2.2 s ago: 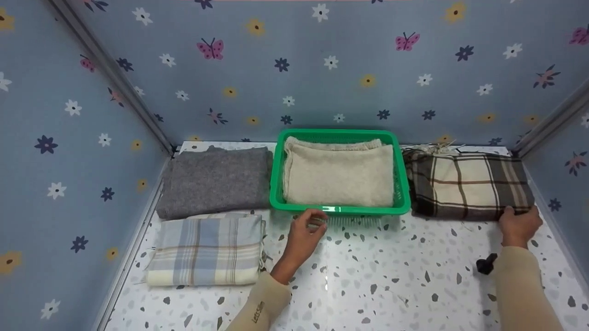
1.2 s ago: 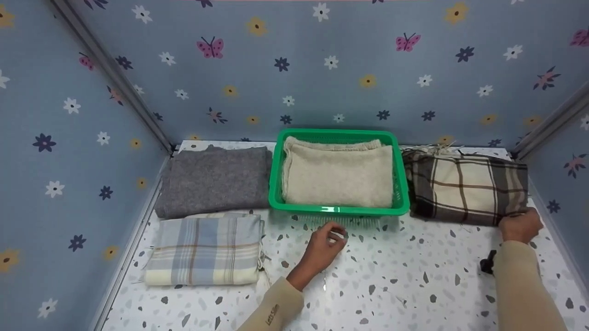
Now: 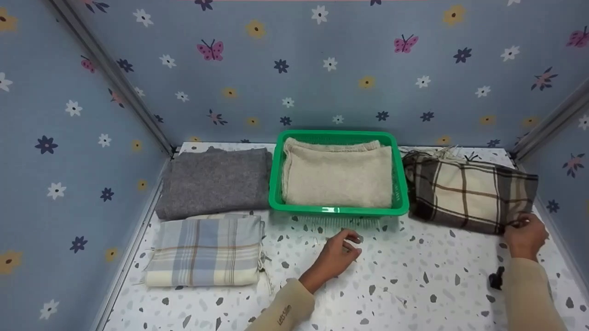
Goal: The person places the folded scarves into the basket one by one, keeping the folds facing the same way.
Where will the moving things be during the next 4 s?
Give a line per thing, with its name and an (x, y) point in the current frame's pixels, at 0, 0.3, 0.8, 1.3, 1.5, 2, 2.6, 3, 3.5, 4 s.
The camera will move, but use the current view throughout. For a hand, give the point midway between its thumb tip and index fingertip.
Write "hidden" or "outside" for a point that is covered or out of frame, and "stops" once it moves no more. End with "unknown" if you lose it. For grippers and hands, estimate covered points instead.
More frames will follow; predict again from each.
brown and cream plaid scarf: (469, 194) (471, 196) (475, 203) (480, 210) (480, 212) (483, 218) (485, 223) (485, 228) (487, 235) (485, 240)
left hand: (354, 239) (356, 240) (358, 242) (365, 242) (371, 242) (384, 249) (396, 245) (404, 243) (413, 245) (417, 252)
right hand: (508, 219) (509, 224) (513, 233) (519, 239) (520, 241) (522, 247) (522, 255) (521, 261) (519, 269) (520, 274)

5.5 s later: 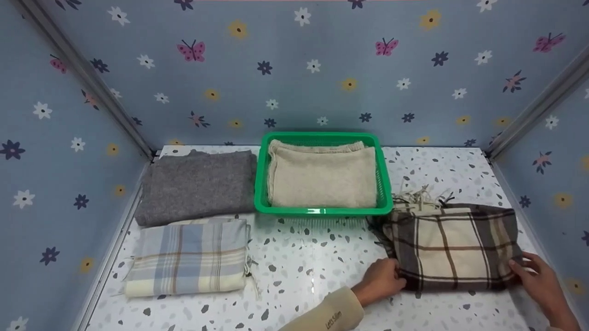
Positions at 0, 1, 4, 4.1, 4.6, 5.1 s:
brown and cream plaid scarf: (451, 249) (452, 250) (430, 267) stops
left hand: (394, 274) (395, 263) (369, 263) (366, 254) (369, 239) (371, 231)
right hand: (509, 250) (499, 256) unknown

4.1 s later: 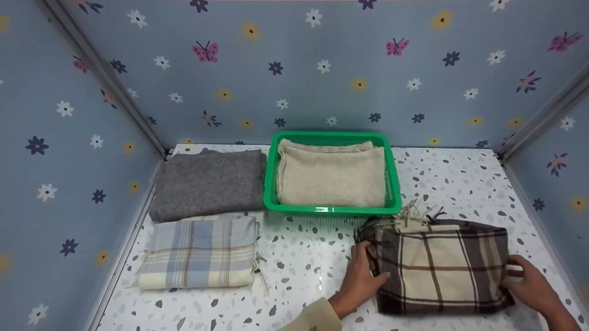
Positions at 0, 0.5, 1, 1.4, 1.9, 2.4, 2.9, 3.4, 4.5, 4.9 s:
brown and cream plaid scarf: (439, 268) (438, 266) (439, 267) (438, 267) (436, 268) (430, 270) (419, 273) (411, 275) (395, 276) (389, 277)
left hand: (374, 253) (377, 239) (379, 231) (372, 236) (366, 236) (360, 232) (350, 237) (340, 239) (323, 238) (316, 238)
right hand: (493, 261) (487, 237) (484, 234) (475, 240) (473, 244) (467, 247) (457, 250) (449, 252) (438, 255) (431, 254)

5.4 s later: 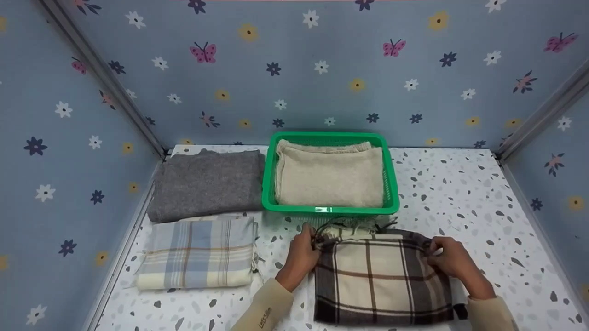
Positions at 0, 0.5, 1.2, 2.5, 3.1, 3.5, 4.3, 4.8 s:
brown and cream plaid scarf: (380, 276) (375, 277) (366, 275) (353, 273) (348, 273) stops
left hand: (308, 238) (303, 238) (295, 238) (282, 236) (277, 236) (279, 235) (282, 228) (284, 232)
right hand: (423, 254) (418, 253) (409, 252) (397, 250) (391, 249) (392, 244) (387, 233) (384, 236)

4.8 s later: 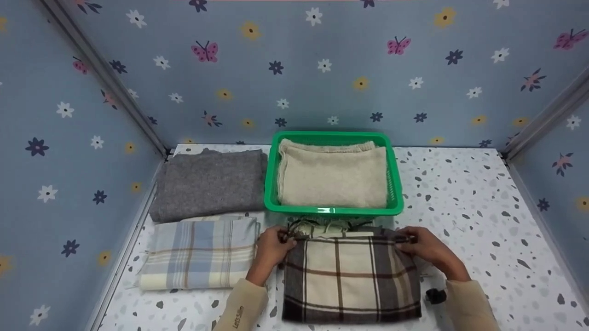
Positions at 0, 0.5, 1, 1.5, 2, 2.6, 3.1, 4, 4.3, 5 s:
brown and cream plaid scarf: (350, 275) (349, 275) (349, 276) (349, 277) (350, 277) (350, 272) (348, 259) (346, 234) (346, 224) (344, 202)
left hand: (286, 232) (286, 233) (285, 232) (284, 233) (284, 233) (283, 230) (279, 224) (272, 201) (270, 193) (265, 172)
right hand: (388, 237) (387, 239) (389, 238) (392, 237) (395, 239) (398, 238) (401, 233) (404, 211) (403, 202) (402, 181)

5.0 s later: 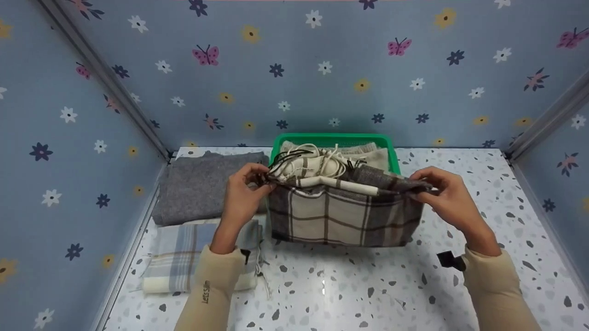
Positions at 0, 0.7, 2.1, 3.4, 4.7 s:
brown and cream plaid scarf: (345, 204) (344, 191) (345, 179) (340, 176) (338, 174)
left hand: (266, 174) (264, 161) (263, 149) (265, 154) (262, 162)
right hand: (403, 183) (403, 168) (408, 155) (399, 157) (394, 157)

